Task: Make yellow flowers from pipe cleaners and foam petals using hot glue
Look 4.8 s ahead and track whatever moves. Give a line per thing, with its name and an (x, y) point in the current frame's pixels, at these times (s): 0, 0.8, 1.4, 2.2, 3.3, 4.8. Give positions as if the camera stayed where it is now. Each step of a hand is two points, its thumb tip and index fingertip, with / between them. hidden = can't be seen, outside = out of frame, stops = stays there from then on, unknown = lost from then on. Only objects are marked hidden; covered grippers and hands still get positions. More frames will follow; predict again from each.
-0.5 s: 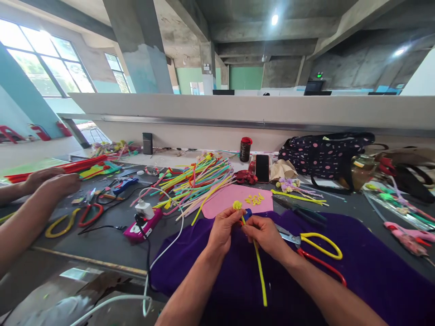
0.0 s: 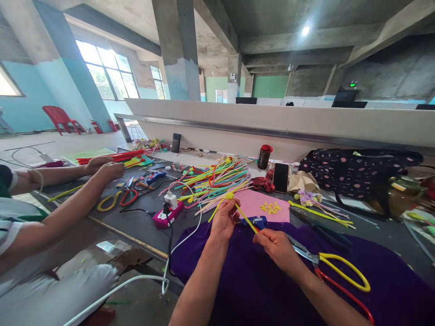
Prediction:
yellow pipe-cleaner flower with foam petals: (247, 220) (270, 241) (279, 248) (274, 256) (279, 256) (263, 222)
left hand: (236, 201)/(236, 201) (275, 227)/(271, 214) (273, 223)/(271, 199) (271, 232)/(270, 211) (263, 227)/(265, 226) (254, 199)/(254, 202)
right hand: (257, 235)/(255, 245) (275, 225)/(270, 228) (279, 228)/(273, 234) (271, 239)/(267, 244) (263, 232)/(265, 239) (267, 205)/(266, 202)

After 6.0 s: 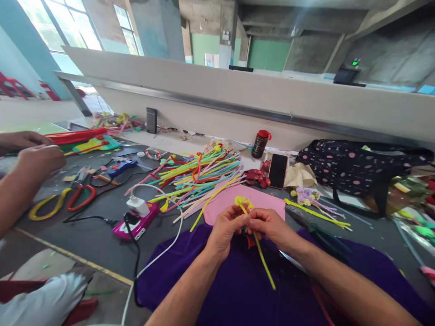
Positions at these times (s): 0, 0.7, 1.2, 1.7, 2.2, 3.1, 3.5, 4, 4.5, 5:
yellow pipe-cleaner flower with foam petals: (258, 242) (263, 252) (259, 250) (256, 263) (256, 264) (254, 263) (250, 276) stops
left hand: (249, 216)/(249, 210) (252, 224)/(252, 212) (249, 220)/(252, 209) (259, 233)/(265, 220) (259, 235)/(267, 225) (257, 234)/(264, 230) (257, 235)/(261, 241) (259, 236)/(260, 252) (257, 234)/(265, 238) (258, 235)/(265, 229)
right hand: (247, 222)/(249, 228) (253, 233)/(254, 240) (251, 230)/(252, 235) (270, 220)/(263, 217) (261, 225)/(255, 225) (265, 210)/(268, 218) (261, 226)/(255, 227) (265, 224)/(261, 230) (265, 214)/(263, 218) (270, 214)/(265, 217)

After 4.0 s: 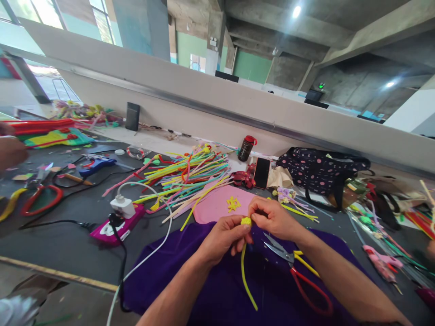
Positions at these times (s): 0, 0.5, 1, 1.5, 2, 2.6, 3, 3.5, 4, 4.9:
left hand: (251, 226)/(252, 239) (250, 224)/(255, 228) (250, 225)/(255, 221) (255, 233)/(255, 220) (252, 229)/(251, 217) (254, 231)/(256, 221) (254, 233)/(257, 224) (253, 231)/(256, 223) (253, 229)/(256, 224) (256, 230)/(255, 217)
right hand: (255, 216)/(252, 221) (255, 208)/(254, 211) (260, 207)/(255, 210) (264, 221)/(267, 229) (261, 219)/(264, 230) (257, 221)/(252, 224) (261, 225)/(256, 228) (259, 223)/(254, 226) (259, 222)/(254, 225) (272, 219)/(269, 222)

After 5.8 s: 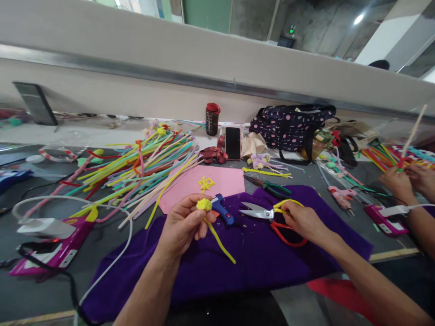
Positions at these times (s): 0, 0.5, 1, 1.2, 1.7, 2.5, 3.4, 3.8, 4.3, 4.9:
yellow pipe-cleaner flower with foam petals: (215, 234) (212, 249) (209, 253) (210, 251) (212, 251) (212, 250) (211, 249) (213, 234) (207, 214) (211, 216)
scissors with one yellow and one red handle: (275, 217) (276, 216) (246, 222) (241, 220) (239, 218) (238, 219) (268, 219) stops
left hand: (205, 212)/(209, 200) (198, 220)/(210, 207) (201, 218)/(211, 209) (201, 217)/(210, 208) (203, 218)/(211, 213) (204, 214)/(210, 214) (198, 215)/(205, 197) (202, 213)/(200, 199) (196, 212)/(197, 189) (203, 207)/(204, 193)
right hand: (285, 213)/(283, 213) (273, 233)/(266, 197) (250, 241)/(238, 201) (242, 241)/(235, 199) (241, 237)/(233, 200) (239, 236)/(230, 203) (277, 228)/(269, 214) (210, 229)/(206, 216) (204, 209)/(205, 221) (211, 218)/(213, 225)

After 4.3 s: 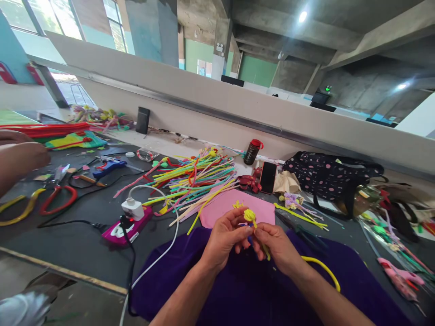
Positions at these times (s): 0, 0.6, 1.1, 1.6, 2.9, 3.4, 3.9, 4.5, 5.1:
yellow pipe-cleaner flower with foam petals: (258, 235) (258, 239) (285, 205) (279, 203) (278, 212) stops
left hand: (252, 229)/(249, 210) (255, 228)/(253, 215) (258, 227)/(251, 212) (259, 227)/(256, 218) (259, 251)/(261, 240) unknown
right hand: (255, 229)/(251, 242) (258, 240)/(256, 249) (286, 201)/(283, 203) (276, 201)/(272, 200) (286, 245)/(280, 243) (278, 265)/(273, 261) (285, 276)/(278, 270) outside (267, 260)/(257, 264)

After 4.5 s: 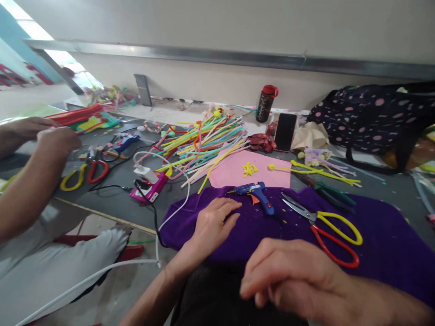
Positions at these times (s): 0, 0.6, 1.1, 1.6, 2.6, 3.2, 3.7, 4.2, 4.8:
yellow pipe-cleaner stem with small bud: (324, 173) (324, 173) (324, 173) (324, 173) (324, 173) (324, 173) (324, 173) (326, 170) (353, 113)
left hand: (239, 215)/(245, 208) (244, 225)/(254, 219) (263, 245)/(264, 247) (208, 164)/(207, 156) (211, 167)/(211, 167) (211, 160)/(211, 157) (207, 160)/(207, 157) (221, 168)/(223, 166) (218, 161)/(218, 159)
right hand: (279, 305)/(244, 305) (259, 217)/(249, 221) (260, 221)/(251, 222) (324, 184)/(323, 187) (329, 180)/(328, 187) (327, 181)/(326, 191) (318, 176)/(314, 180) (297, 163)/(298, 157) (351, 117)/(346, 117)

